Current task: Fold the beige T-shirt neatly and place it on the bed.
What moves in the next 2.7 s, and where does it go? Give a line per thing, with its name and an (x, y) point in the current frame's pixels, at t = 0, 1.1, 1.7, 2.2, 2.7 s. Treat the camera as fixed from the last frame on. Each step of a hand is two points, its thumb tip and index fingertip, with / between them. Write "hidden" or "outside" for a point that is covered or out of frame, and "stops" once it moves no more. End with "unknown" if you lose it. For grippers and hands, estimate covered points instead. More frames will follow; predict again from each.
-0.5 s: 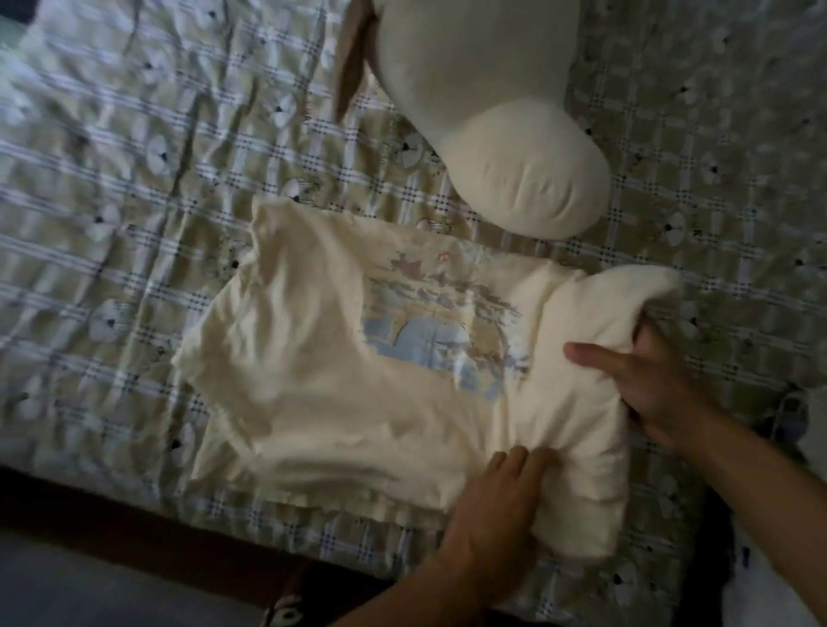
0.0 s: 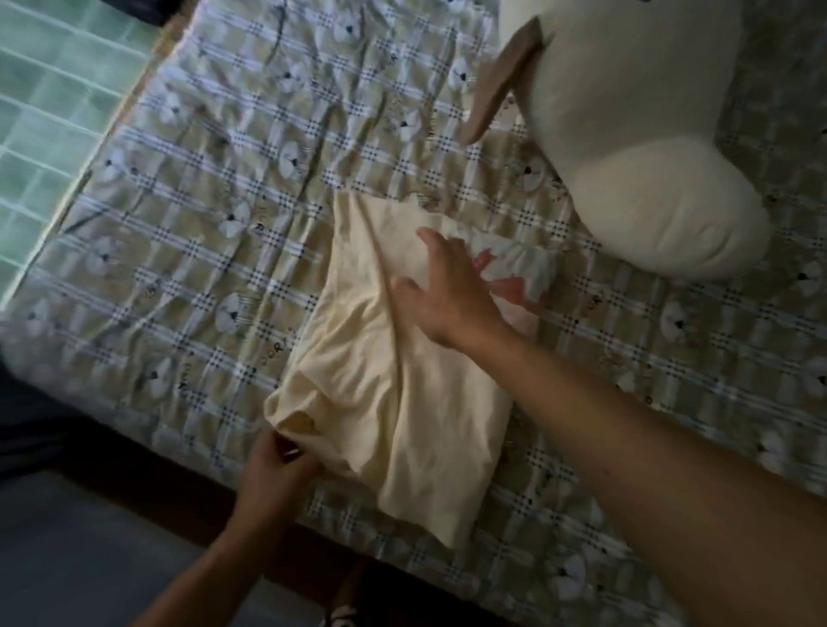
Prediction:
beige printed T-shirt: (416, 368) (400, 359) (417, 356) (605, 464) outside
left hand: (337, 452)/(321, 410) (317, 286)/(314, 300) (380, 347)/(358, 325) unknown
right hand: (394, 275)/(420, 227) (497, 338)/(550, 306) (464, 400)/(537, 348) (728, 511)/(748, 409) unknown

